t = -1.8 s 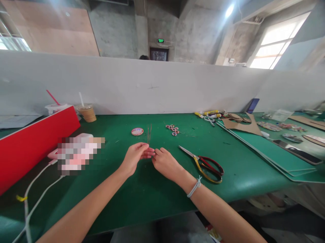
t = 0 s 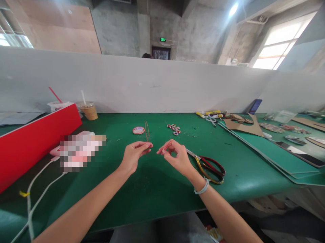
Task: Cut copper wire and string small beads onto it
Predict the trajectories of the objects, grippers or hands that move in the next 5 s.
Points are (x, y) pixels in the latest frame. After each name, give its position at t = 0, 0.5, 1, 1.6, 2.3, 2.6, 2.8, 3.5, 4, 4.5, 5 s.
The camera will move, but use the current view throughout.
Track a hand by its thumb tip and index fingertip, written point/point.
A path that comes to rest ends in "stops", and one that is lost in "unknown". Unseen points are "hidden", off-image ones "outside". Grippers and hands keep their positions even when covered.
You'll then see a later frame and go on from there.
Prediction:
thin copper wire: (148, 135) (148, 135) (148, 135) (148, 140) (149, 135) (148, 135) (146, 137) (147, 139) (150, 149) (145, 150) (146, 147)
left hand: (151, 144)/(151, 144) (151, 144)/(151, 144) (151, 145)/(151, 144) (147, 140)/(147, 139) (152, 143)/(152, 142) (153, 144)/(153, 145) (152, 143)/(152, 145) (154, 145)/(151, 148) (146, 140)/(145, 143) (135, 134)/(135, 133) (135, 132)/(137, 131)
right hand: (164, 152)/(164, 152) (163, 154)/(163, 154) (161, 157)/(158, 158) (159, 157)/(157, 158) (153, 158)/(152, 154) (157, 155)/(154, 157) (158, 154)/(156, 157) (155, 154)/(158, 159) (153, 158)/(157, 163) (153, 162)/(157, 166) (154, 159)/(156, 163)

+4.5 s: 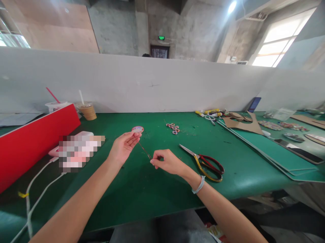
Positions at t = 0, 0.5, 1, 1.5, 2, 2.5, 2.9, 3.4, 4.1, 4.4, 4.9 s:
thin copper wire: (144, 149) (144, 146) (148, 142) (147, 147) (145, 139) (147, 148) (142, 147) (148, 140) (151, 149) (149, 148) (148, 145)
left hand: (133, 134)/(133, 133) (133, 131)/(135, 131) (150, 141)/(155, 144) (142, 136)/(150, 137) (153, 147)/(150, 151) (144, 139)/(142, 144) (134, 134)/(132, 137) (152, 143)/(157, 146) (152, 144)/(153, 144) (149, 141)/(150, 143) (133, 133)/(133, 132)
right hand: (152, 161)/(155, 165) (152, 158)/(155, 162) (153, 155)/(156, 160) (152, 158)/(154, 162) (153, 153)/(157, 158) (152, 157)/(154, 161) (150, 160)/(153, 164) (153, 153)/(155, 159) (155, 153)/(153, 158) (158, 150)/(154, 155) (163, 152)/(159, 155)

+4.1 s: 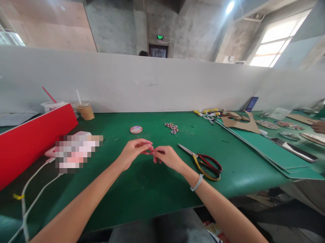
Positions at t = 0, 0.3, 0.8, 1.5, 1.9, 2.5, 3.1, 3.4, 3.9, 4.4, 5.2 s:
thin copper wire: (149, 148) (148, 147) (147, 145) (158, 152) (156, 143) (154, 148) (156, 152) (154, 150) (150, 146) (148, 146) (150, 159)
left hand: (150, 144)/(152, 144) (147, 141)/(148, 143) (131, 132)/(132, 132) (152, 152)/(156, 153) (148, 147)/(150, 148) (153, 150)/(154, 150) (155, 156)/(158, 157) (154, 151)/(156, 154) (151, 145)/(153, 147) (149, 142)/(150, 144) (152, 146)/(152, 145)
right hand: (154, 153)/(152, 158) (157, 149)/(153, 155) (162, 151)/(158, 154) (165, 149)/(162, 153) (182, 130)/(176, 132) (162, 144)/(160, 148) (159, 146)/(159, 150) (158, 148)/(157, 150) (159, 147)/(157, 151) (158, 147)/(156, 150) (162, 143)/(160, 144)

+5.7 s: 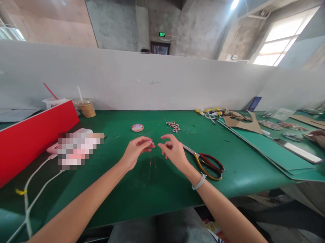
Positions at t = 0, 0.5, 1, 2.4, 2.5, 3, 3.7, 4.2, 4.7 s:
thin copper wire: (151, 159) (153, 152) (150, 161) (153, 146) (153, 146) (154, 139) (156, 143) (155, 146) (146, 129)
left hand: (152, 142)/(152, 141) (153, 143)/(153, 142) (154, 147)/(156, 145) (151, 140)/(152, 147) (151, 140)/(152, 147) (150, 139)/(152, 144) (153, 141)/(153, 148) stops
right hand: (159, 145)/(160, 140) (157, 152)/(156, 147) (161, 154)/(159, 150) (161, 154)/(158, 150) (162, 153)/(159, 150) (163, 151)/(161, 147) (160, 149)/(160, 153) (161, 149)/(161, 152) (159, 151)/(159, 155)

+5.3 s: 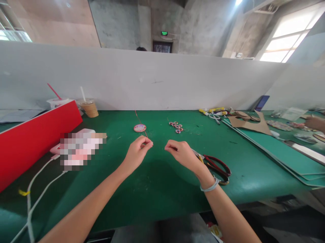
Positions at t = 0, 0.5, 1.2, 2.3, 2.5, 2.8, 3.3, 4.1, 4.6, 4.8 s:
thin copper wire: (145, 134) (138, 131) (138, 130) (152, 143) (151, 142) (150, 142) (157, 142) (162, 124) (154, 126) (152, 126)
left hand: (152, 142)/(152, 147) (142, 136)/(142, 140) (141, 134)/(141, 137) (152, 142)/(150, 149) (152, 142)/(149, 148) (150, 139)/(149, 144) (158, 143)/(159, 147) (160, 141)/(162, 145) (154, 139)/(154, 143) (152, 139)/(152, 142)
right hand: (167, 148)/(166, 152) (173, 144)/(171, 148) (186, 130)/(183, 130) (178, 133)/(179, 144) (182, 131)/(182, 142) (180, 133)/(178, 136) (161, 144)/(157, 150) (159, 140)/(155, 142) (162, 150)/(167, 157) (170, 148)/(175, 155)

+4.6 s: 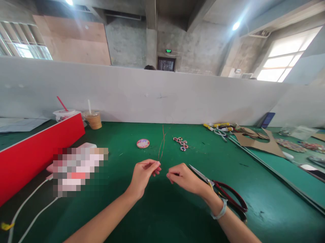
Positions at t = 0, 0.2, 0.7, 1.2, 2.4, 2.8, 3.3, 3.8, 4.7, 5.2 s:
thin copper wire: (161, 146) (159, 146) (156, 144) (164, 150) (176, 171) (174, 180) (174, 181) (166, 183) (163, 165) (167, 157)
left hand: (161, 162)/(161, 167) (159, 161)/(159, 165) (156, 160)/(155, 165) (161, 167)/(160, 174) (172, 181)/(169, 187) (172, 181)/(167, 187) (174, 183)/(168, 189) (175, 194)/(171, 198) (166, 169)/(165, 176) (167, 170)/(169, 174)
right hand: (169, 175)/(175, 184) (178, 173)/(184, 182) (176, 161)/(174, 160) (164, 171)/(161, 173) (181, 157)/(187, 168) (185, 158)/(187, 168) (177, 175)/(178, 183) (172, 176)/(173, 183) (172, 174)/(167, 176) (174, 171)/(170, 175)

